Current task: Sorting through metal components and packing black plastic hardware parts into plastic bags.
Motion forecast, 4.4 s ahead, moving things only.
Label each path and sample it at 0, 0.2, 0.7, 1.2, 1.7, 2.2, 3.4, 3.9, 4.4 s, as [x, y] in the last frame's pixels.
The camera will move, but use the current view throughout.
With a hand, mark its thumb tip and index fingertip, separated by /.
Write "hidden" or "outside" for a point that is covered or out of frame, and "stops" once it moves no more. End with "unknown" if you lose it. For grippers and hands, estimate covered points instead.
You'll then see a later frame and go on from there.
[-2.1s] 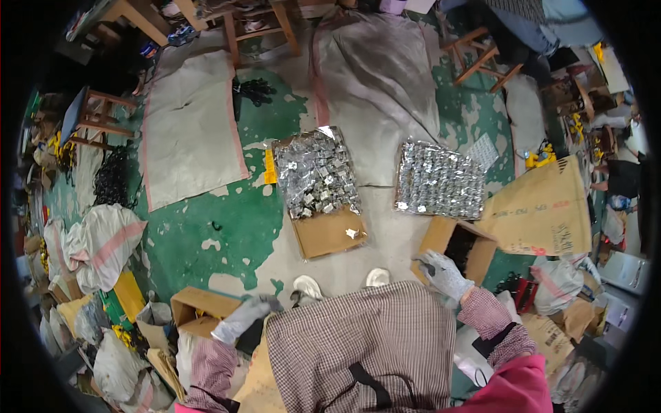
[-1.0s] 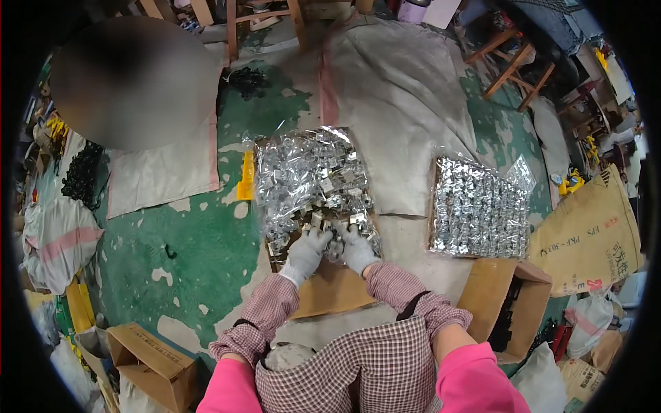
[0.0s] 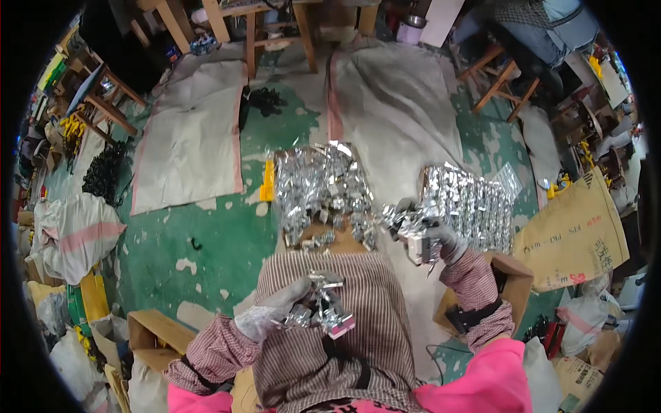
handful of silver metal components: [322, 305] [326, 308] [332, 339] hidden hidden hidden hidden hidden hidden
handful of silver metal components: [411, 229] [430, 249] [422, 275] [435, 276] [407, 314] [376, 301] hidden hidden hidden
left hand: [310, 270]/[336, 273] [307, 264]/[345, 284] [329, 326]/[339, 323] [342, 324]/[353, 311] [382, 304]/[387, 268] [365, 323]/[358, 266] [327, 291]/[328, 282] [313, 247]/[315, 237] [315, 248]/[314, 239]
right hand: [425, 238]/[411, 223] [445, 264]/[420, 235] [432, 293]/[406, 257] [445, 298]/[428, 276] [416, 328]/[392, 285] [382, 328]/[368, 286] [371, 247]/[363, 232] [341, 238]/[323, 231] [338, 245]/[330, 229]

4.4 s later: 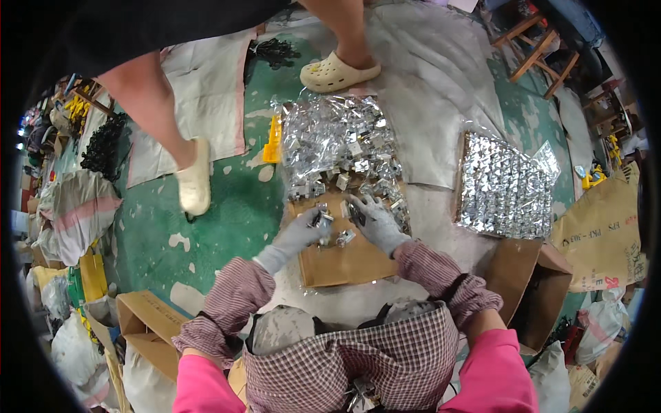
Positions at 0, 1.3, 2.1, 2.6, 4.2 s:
handful of silver metal components: [355, 212] [490, 252] hidden hidden hidden
handful of silver metal components: [322, 220] [326, 203] hidden hidden hidden
left hand: [328, 226]/[329, 214] [344, 213]/[347, 199] [361, 305]/[368, 275] [374, 220]/[383, 194] [376, 234]/[383, 222]
right hand: [358, 223]/[349, 203] [510, 242]/[462, 220] [388, 227]/[393, 193] [387, 231]/[389, 204] [404, 238]/[401, 223]

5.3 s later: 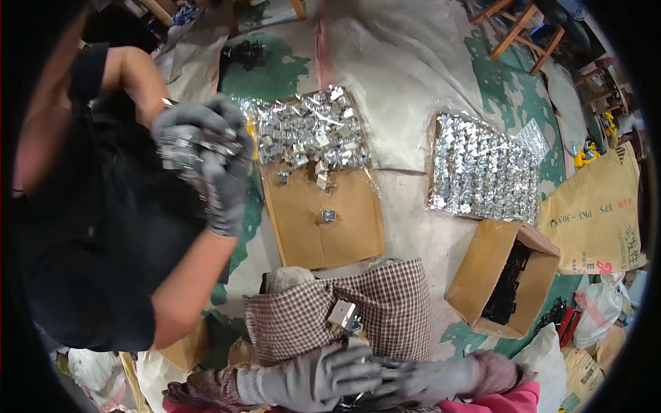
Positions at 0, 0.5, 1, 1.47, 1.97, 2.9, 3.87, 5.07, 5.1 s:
handful of silver metal components: hidden hidden [365, 197] [393, 203] [352, 364] hidden hidden hidden hidden
handful of silver metal components: hidden hidden hidden [325, 197] [335, 216] hidden hidden hidden hidden
handful of silver metal components: hidden hidden hidden hidden hidden [334, 177] [327, 194] [427, 304] [419, 329]
left hand: [343, 380]/[379, 368] [311, 249]/[322, 242] [328, 177]/[332, 158] [320, 203]/[328, 191] [346, 207]/[347, 210] outside/[367, 396] [314, 340]/[328, 330] [327, 300]/[337, 290] [330, 302]/[341, 292]
right hand: [401, 403]/[368, 408] [326, 215]/[312, 186] [356, 205]/[356, 194] [404, 184]/[382, 176] [371, 397]/[343, 395] [333, 189]/[333, 166] [326, 201]/[321, 180] [417, 306]/[385, 270] [408, 339]/[373, 301]

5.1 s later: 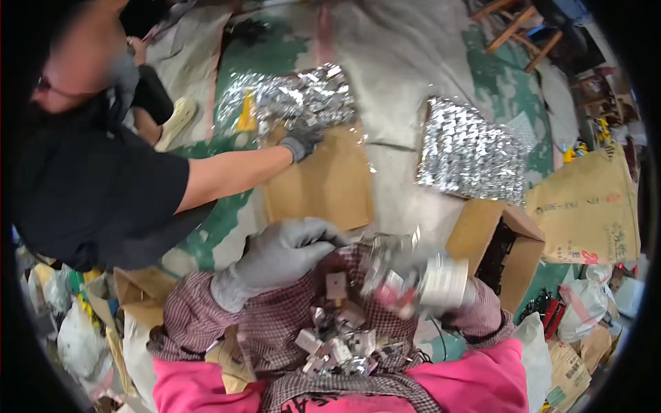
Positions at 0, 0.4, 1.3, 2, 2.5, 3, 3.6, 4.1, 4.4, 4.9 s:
left hand: [327, 253]/[338, 244] [314, 332]/[342, 316] unknown
right hand: [403, 291]/[369, 251] [397, 317]/[398, 275] unknown

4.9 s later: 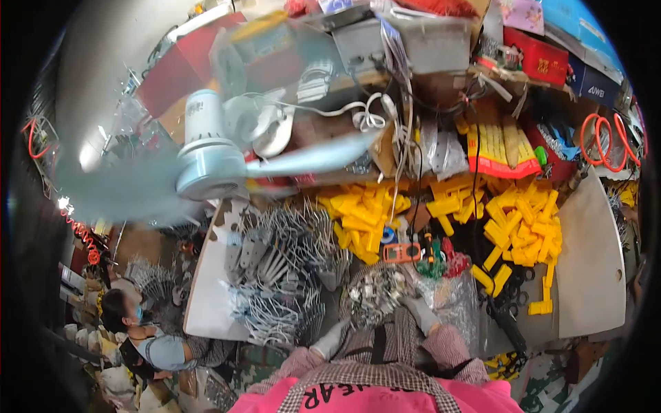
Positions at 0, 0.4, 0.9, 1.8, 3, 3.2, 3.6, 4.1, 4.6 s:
left hand: [351, 318]/[367, 325] [335, 301]/[349, 305] [344, 297]/[358, 300] [323, 285]/[337, 280] [304, 399]/[318, 395] [312, 408]/[325, 405] outside [359, 408]/[370, 403] [394, 375]/[408, 364]
right hand: [399, 298]/[402, 295] [387, 277]/[378, 281] [394, 273]/[381, 270] [411, 277]/[402, 273] outside/[363, 412] outside outside outside outside

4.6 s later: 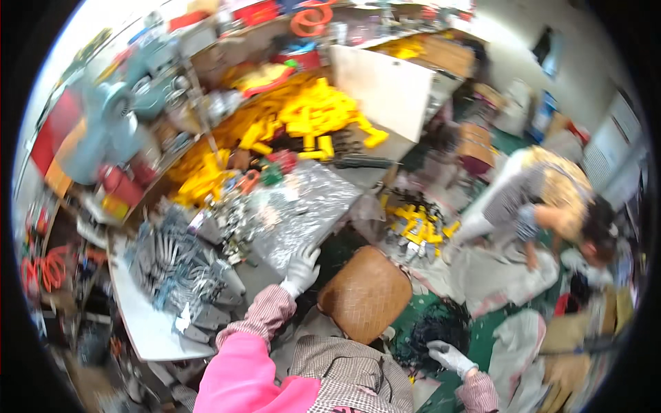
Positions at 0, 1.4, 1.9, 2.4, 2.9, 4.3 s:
yellow-handled scissors: hidden hidden [237, 156] [366, 300] [408, 318] [531, 342]
left hand: [317, 271]/[314, 252] [306, 274]/[297, 262] [296, 276]/[284, 261] [292, 270]/[281, 249] [380, 291]/[387, 302] [536, 304]/[540, 301]
right hand: [426, 353]/[424, 347] [185, 114]/[182, 111] [243, 165]/[241, 165] [365, 320]/[360, 318] [411, 324]/[395, 324] [527, 335]/[528, 339]

